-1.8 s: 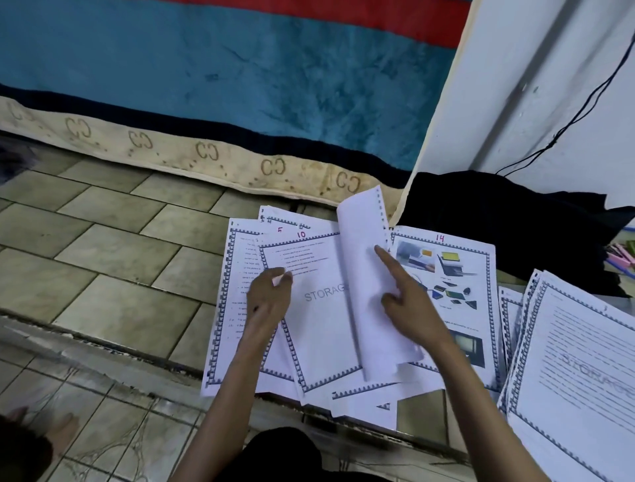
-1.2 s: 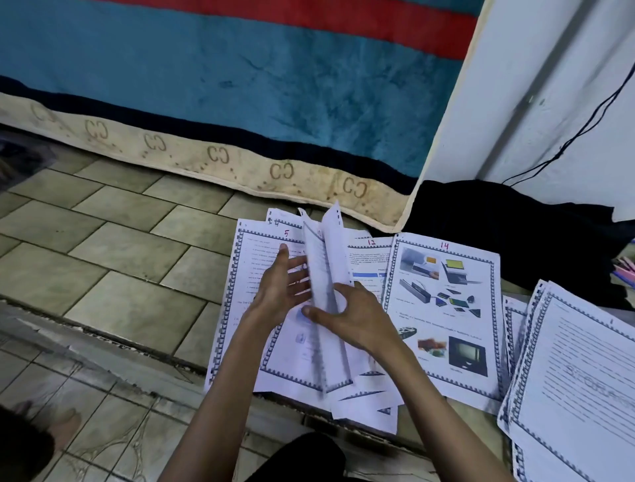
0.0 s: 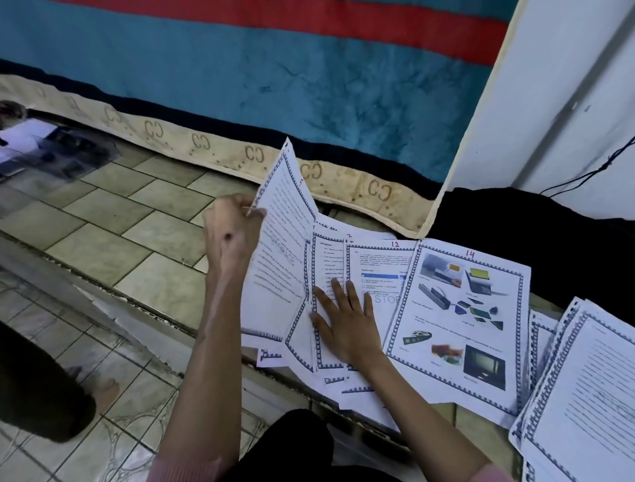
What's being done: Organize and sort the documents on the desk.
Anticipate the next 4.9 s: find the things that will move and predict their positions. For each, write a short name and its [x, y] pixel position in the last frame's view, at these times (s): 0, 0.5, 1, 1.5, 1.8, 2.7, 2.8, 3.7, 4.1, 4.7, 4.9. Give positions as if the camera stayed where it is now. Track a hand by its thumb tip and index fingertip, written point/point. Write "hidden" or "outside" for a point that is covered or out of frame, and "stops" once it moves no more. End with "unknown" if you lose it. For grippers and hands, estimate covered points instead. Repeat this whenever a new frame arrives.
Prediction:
stack of printed pages with page 1 on top: [599, 403] [599, 403] [599, 403] [621, 428] outside [458, 332] [463, 320] [483, 248] [471, 263] stops
text sheet numbered 5: [280, 253] [383, 149] [435, 303] [432, 332] [433, 332] hidden hidden hidden hidden hidden hidden
left hand: [258, 205]/[254, 198] [367, 85]/[372, 87] [412, 255]/[412, 255] [414, 290]/[410, 288] [414, 288]/[415, 289] [429, 307]/[425, 286] [423, 296]/[427, 274] [454, 238]/[439, 212] [438, 279]/[425, 246] [435, 290]/[420, 272] [432, 290]/[421, 274]
right hand: [316, 313]/[318, 282] [345, 290]/[342, 280] outside outside outside [494, 349]/[499, 339] [514, 333]/[526, 322] [517, 272]/[539, 262] [490, 304]/[506, 290] [476, 312]/[496, 296] [500, 300]/[506, 286]

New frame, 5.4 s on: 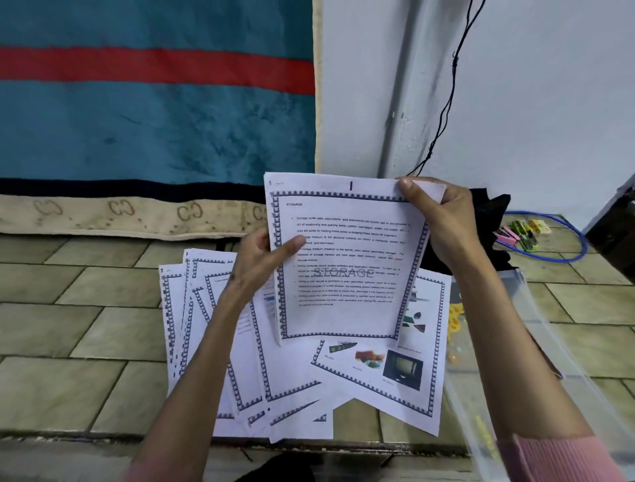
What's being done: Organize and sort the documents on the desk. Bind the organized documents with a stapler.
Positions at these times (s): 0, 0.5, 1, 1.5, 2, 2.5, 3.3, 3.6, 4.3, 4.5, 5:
stack of printed pages with page 1 on top: [345, 263] [346, 264] [348, 256] [338, 363] [353, 363] [364, 376] [349, 370] [344, 367] [345, 371] [346, 370] [339, 366]
purple stapler: [536, 352] [536, 352] [536, 352] [536, 352] [536, 352] [526, 336] [448, 276] [435, 251] [412, 258] [410, 254] [399, 255]
left hand: [310, 238]/[301, 228] [318, 253]/[311, 237] [320, 254]/[314, 238] [370, 249]/[372, 257] [388, 265]/[383, 273] [411, 277]/[406, 282] [376, 260]/[376, 264] [368, 258]/[366, 266] [374, 265]/[371, 269] [375, 265]/[372, 272] [367, 264]/[363, 272]
right hand: [399, 182]/[396, 185] [376, 249]/[379, 237] [374, 242]/[378, 230] [362, 340]/[364, 326] [407, 272]/[401, 277] [534, 353]/[541, 346] [450, 239]/[442, 249] [449, 236]/[433, 240] [432, 240]/[412, 259] [434, 235]/[408, 258] [421, 225]/[398, 245]

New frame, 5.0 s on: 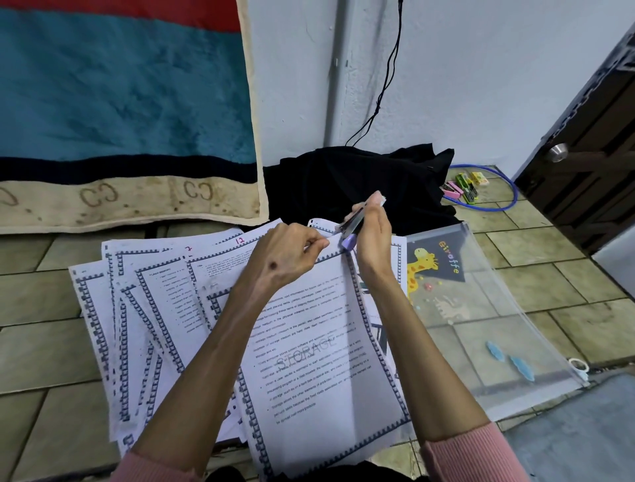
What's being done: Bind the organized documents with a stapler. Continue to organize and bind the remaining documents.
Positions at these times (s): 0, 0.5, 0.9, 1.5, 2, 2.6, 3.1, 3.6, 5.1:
stack of printed pages with page 1 on top: [306, 350] [298, 346] [407, 278] [474, 312] [448, 305] stops
purple stapler: [357, 225] [361, 281] [355, 281] [347, 281] [337, 279] [407, 276] [419, 281] stops
sheet with blue table numbered 12: [216, 273] [216, 273] [216, 273] [216, 273] [216, 273] [216, 273] [216, 273] [216, 273] [253, 312]
text sheet numbered 6: hidden hidden hidden [100, 328] [100, 328] [100, 328] [115, 332] [45, 377] [8, 387]
text sheet numbered 7: [174, 308] [174, 308] [174, 308] [174, 308] [181, 311] [198, 315] [195, 310] stops
text sheet numbered 11: hidden hidden hidden hidden [134, 306] [134, 306] [134, 306] [134, 306] [109, 320]
memory card picture sheet numbered 8: hidden hidden hidden hidden hidden hidden hidden [88, 351] [48, 353]
left hand: [325, 239]/[321, 247] [304, 229]/[296, 243] [384, 185]/[335, 141] [424, 305]/[421, 282] [253, 307]/[212, 296] [215, 305]/[179, 288] [116, 333]/[109, 332] [76, 356]/[56, 367] [159, 345]/[140, 320]
right hand: [379, 191]/[356, 214] [367, 244]/[347, 253] [449, 252]/[443, 249] [493, 292]/[484, 278] [341, 292]/[340, 279] [409, 289]/[418, 274] [163, 366]/[167, 322] [168, 349]/[181, 306] [215, 356]/[202, 325]

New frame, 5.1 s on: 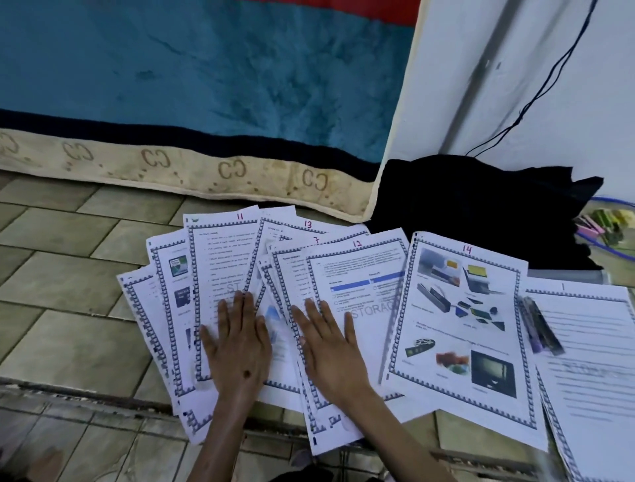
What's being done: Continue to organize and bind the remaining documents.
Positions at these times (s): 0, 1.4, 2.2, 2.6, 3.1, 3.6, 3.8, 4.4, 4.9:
sheet with blue table numbered 12: [362, 313] [374, 296] [380, 294] [388, 286] [398, 267] [398, 265] [398, 265] [398, 263] [388, 272]
text sheet numbered 7: [296, 293] [319, 317] [358, 314] [368, 311] hidden hidden hidden hidden hidden
text sheet numbered 10: hidden hidden [321, 330] [327, 326] [370, 306] [408, 297] [392, 297] hidden hidden
picture sheet numbered 15: hidden hidden hidden hidden [342, 346] [342, 343] [352, 343] [368, 316] hidden
picture sheet numbered 9: hidden hidden hidden hidden [280, 326] [280, 326] [280, 326] [299, 326] [307, 319]
picture sheet numbered 13: [270, 298] [259, 271] [259, 271] [259, 271] [259, 271] [259, 271] [259, 271] [259, 271] [272, 295]
left hand: [260, 317]/[245, 289] [283, 299]/[271, 288] [308, 275]/[309, 270] [287, 278]/[279, 271] [314, 279]/[318, 272] [288, 296]/[279, 286] [312, 286]/[319, 288] [281, 288]/[278, 285] [260, 284]/[241, 269]
right hand: [302, 341]/[296, 308] [353, 314]/[333, 298] [358, 300]/[368, 253] [373, 291]/[356, 272] [385, 302]/[382, 244] [435, 288]/[413, 254] [399, 286]/[390, 257] [364, 290]/[361, 260] [336, 284]/[345, 236]

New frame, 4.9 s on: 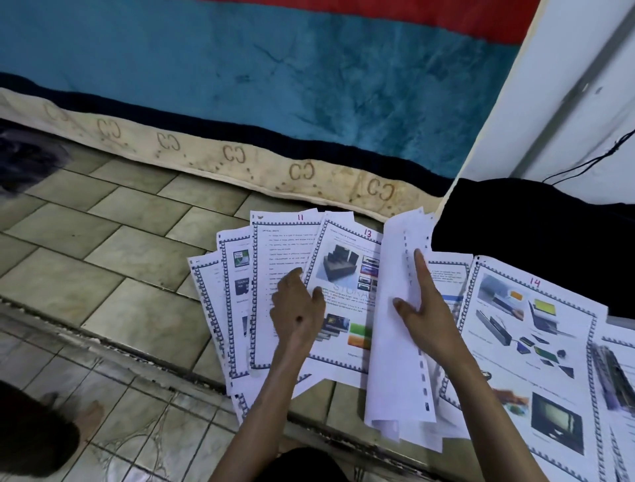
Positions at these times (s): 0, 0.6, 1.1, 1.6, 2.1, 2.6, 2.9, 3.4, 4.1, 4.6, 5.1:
picture sheet numbered 14: [526, 363] [526, 363] [526, 363] [526, 363] [526, 363] [526, 363] [526, 363] [526, 363] [526, 363] [526, 363] [449, 332]
sheet with blue table numbered 12: [449, 293] [441, 297] [439, 297] [412, 319] [412, 319] [412, 319] [412, 319] [412, 319] [412, 319] [400, 324] [346, 317]
text sheet numbered 6: [211, 303] [211, 303] [211, 303] [220, 326] [228, 321] [231, 319] [230, 318] [200, 290] [485, 247] [588, 376] [598, 377]
picture sheet numbered 13: [342, 298] [376, 306] [361, 294] hidden hidden hidden hidden hidden hidden hidden hidden
text sheet numbered 11: [280, 283] [307, 286] [335, 298] [297, 267] [314, 267] [314, 267] [314, 267] [314, 267] [314, 267] [314, 267] hidden
left hand: [316, 285]/[298, 267] [292, 279]/[275, 269] [314, 270]/[322, 270] [209, 298]/[196, 284] [191, 294]/[190, 297] [229, 312]/[230, 308] [224, 316]/[226, 312] [173, 274]/[164, 289] [472, 228]/[474, 222] [475, 337]/[464, 304] [411, 321]/[395, 286]
right hand: [394, 297]/[409, 250] [377, 294]/[389, 251] [378, 281]/[373, 264] [268, 298]/[257, 288] [256, 301]/[260, 278] [258, 301]/[257, 272] [273, 296]/[268, 274] [282, 323]/[280, 294] [542, 283]/[533, 279] outside [432, 331]/[425, 322]

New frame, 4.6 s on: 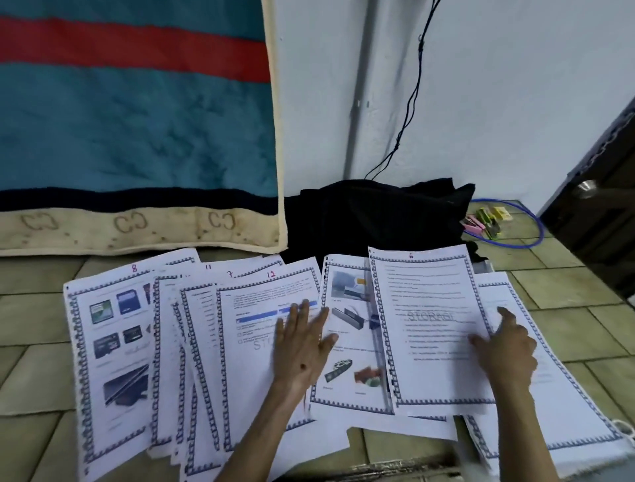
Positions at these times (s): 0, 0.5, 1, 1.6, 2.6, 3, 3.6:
picture sheet numbered 14: [357, 338] [300, 331] [292, 333] [267, 350] [222, 347] [243, 350] [262, 350]
sheet with blue table numbered 12: [273, 343] [216, 358] [228, 359] [204, 372] [222, 285] [196, 365] [208, 303]
left hand: [335, 329]/[324, 302] [272, 338]/[261, 308] [188, 329]/[169, 317] [229, 318]/[214, 309] [191, 317]/[188, 324] [185, 296]/[186, 276] [209, 285]/[201, 286]
right hand: [473, 339]/[500, 314] [296, 339]/[295, 332] [285, 368]/[271, 338] [309, 300]/[328, 275] [287, 325]/[286, 315] [301, 318]/[296, 310] [312, 321]/[308, 309]

